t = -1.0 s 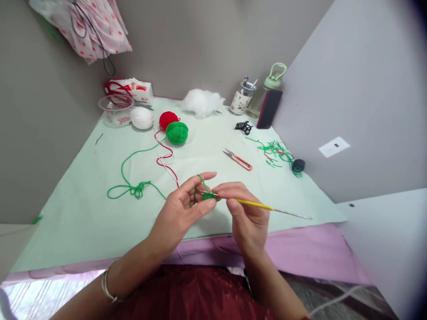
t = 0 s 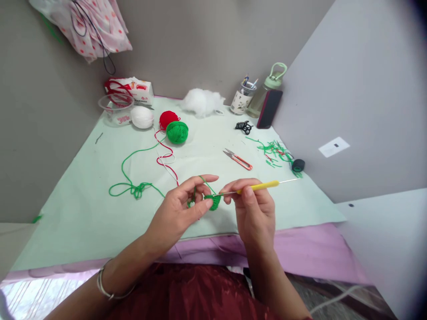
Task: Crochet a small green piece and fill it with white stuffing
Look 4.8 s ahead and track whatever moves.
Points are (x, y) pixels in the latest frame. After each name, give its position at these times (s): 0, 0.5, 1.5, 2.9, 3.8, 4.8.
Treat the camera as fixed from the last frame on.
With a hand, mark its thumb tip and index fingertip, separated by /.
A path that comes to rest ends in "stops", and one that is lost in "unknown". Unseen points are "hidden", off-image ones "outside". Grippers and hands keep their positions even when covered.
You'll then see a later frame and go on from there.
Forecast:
yellow-handled crochet hook: (260, 187) (236, 244) (253, 198) (248, 236) (260, 189) (269, 202)
right hand: (244, 185)/(232, 190) (220, 208)/(210, 204) (230, 193)/(222, 193) (221, 209)/(213, 201) (243, 188)/(231, 193) (242, 197)/(232, 197)

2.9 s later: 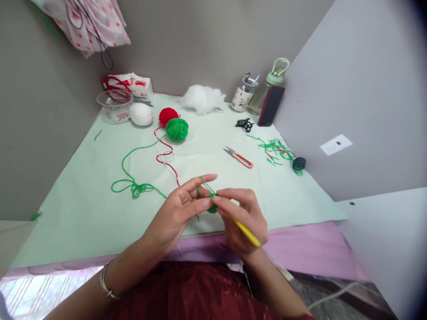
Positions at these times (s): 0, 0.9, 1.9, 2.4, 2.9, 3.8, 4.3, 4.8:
yellow-handled crochet hook: (248, 234) (261, 187) (270, 200) (260, 190) (258, 191) (272, 205) (241, 240) (257, 194)
right hand: (221, 207)/(213, 199) (244, 186)/(231, 191) (243, 195)/(233, 195) (241, 189)/(233, 191) (239, 191)/(230, 192) (240, 200)/(229, 196) (221, 207)/(216, 199) (232, 191)/(224, 192)

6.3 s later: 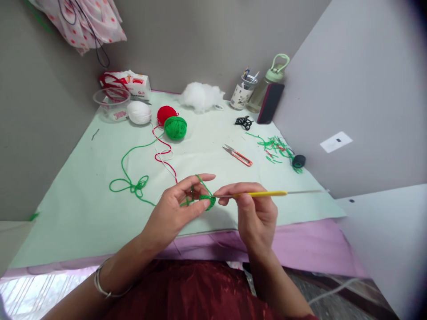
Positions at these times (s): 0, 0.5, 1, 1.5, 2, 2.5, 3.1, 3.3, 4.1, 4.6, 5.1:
yellow-handled crochet hook: (268, 194) (235, 246) (267, 200) (260, 210) (251, 183) (264, 190) (243, 246) (274, 206) (258, 201) (258, 185) (264, 227)
small green crochet piece: (209, 202) (203, 193) (207, 199) (207, 200) (213, 202) (207, 200) (215, 201) (207, 201) (214, 204) (212, 206) (208, 200)
left hand: (212, 199)/(214, 178) (209, 196)/(208, 174) (209, 192)/(211, 175) (212, 190)/(217, 179) (217, 205)/(217, 176) (213, 204)/(216, 180) (220, 200)/(218, 175) (213, 197)/(218, 177) (221, 207)/(223, 178) (216, 208)/(216, 178) (213, 203)/(213, 176)
right hand: (241, 193)/(229, 194) (213, 209)/(203, 201) (239, 197)/(229, 195) (232, 198)/(223, 193) (239, 184)/(228, 189) (238, 193)/(226, 195) (220, 209)/(211, 203) (244, 201)/(232, 198) (235, 195)/(226, 196) (245, 187)/(233, 192) (226, 211)/(214, 206)

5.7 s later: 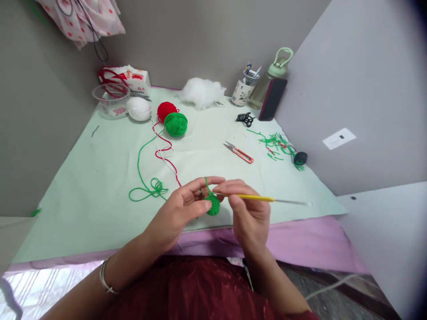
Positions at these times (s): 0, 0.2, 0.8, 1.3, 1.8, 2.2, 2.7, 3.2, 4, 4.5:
yellow-handled crochet hook: (257, 198) (245, 221) (254, 192) (248, 183) (260, 223) (230, 249) (271, 199) (254, 185) (253, 185) (266, 201)
small green crochet piece: (213, 205) (211, 201) (215, 204) (204, 201) (200, 196) (205, 194) (212, 205) (199, 208) (208, 200) (201, 197)
left hand: (214, 198)/(221, 178) (216, 195)/(215, 172) (217, 203)/(220, 177) (210, 206)/(214, 179) (203, 197)/(214, 179) (213, 195)/(212, 171) (213, 198)/(218, 176) (203, 204)/(219, 177) (212, 198)/(213, 173) (206, 198)/(210, 174)
right hand: (232, 194)/(222, 194) (216, 202)/(209, 194) (229, 190)/(221, 190) (236, 183)/(226, 190) (223, 209)/(209, 207) (215, 209)/(201, 204) (241, 196)/(231, 195) (240, 184)/(230, 190) (238, 184)/(227, 188) (236, 197)/(220, 196)

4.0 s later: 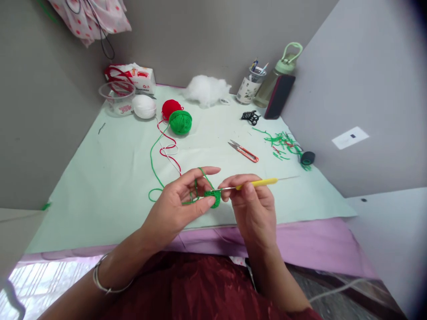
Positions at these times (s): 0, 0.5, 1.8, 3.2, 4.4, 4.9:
yellow-handled crochet hook: (260, 183) (273, 200) (262, 181) (251, 218) (274, 190) (276, 206)
left hand: (217, 196)/(218, 171) (211, 196)/(215, 172) (210, 200)/(225, 176) (213, 184)/(216, 169) (213, 197)/(216, 169) (211, 194)/(218, 170)
right hand: (244, 182)/(232, 186) (242, 196)/(226, 194) (249, 180)/(238, 187) (224, 191)/(215, 186) (242, 191)/(229, 191) (237, 199)/(225, 196)

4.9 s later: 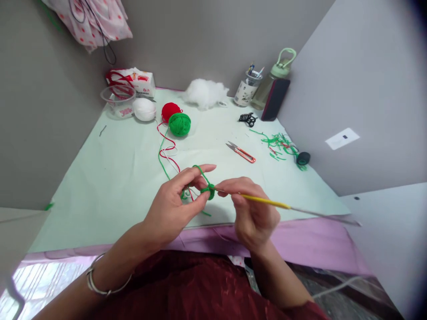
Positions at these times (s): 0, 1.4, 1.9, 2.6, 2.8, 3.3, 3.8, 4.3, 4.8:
yellow-handled crochet hook: (268, 202) (247, 186) (253, 177) (237, 241) (234, 240) (229, 234) (248, 231) (269, 190) (261, 186)
small green crochet piece: (209, 191) (206, 195) (205, 192) (200, 187) (202, 184) (203, 183) (210, 196) (209, 196) (215, 195)
left hand: (209, 193)/(216, 169) (213, 193)/(209, 161) (211, 192)/(209, 162) (203, 188)/(206, 164) (208, 186)/(209, 163) (210, 185)/(208, 165) (216, 187)/(217, 168) (215, 193)/(215, 167) (217, 189)/(216, 166)
right hand: (233, 197)/(221, 194) (221, 186)/(214, 184) (236, 179)/(228, 182) (216, 203)/(205, 199) (213, 199)/(203, 197) (211, 197)/(201, 192) (220, 201)/(215, 195) (247, 186)/(238, 188) (237, 185)/(227, 185)

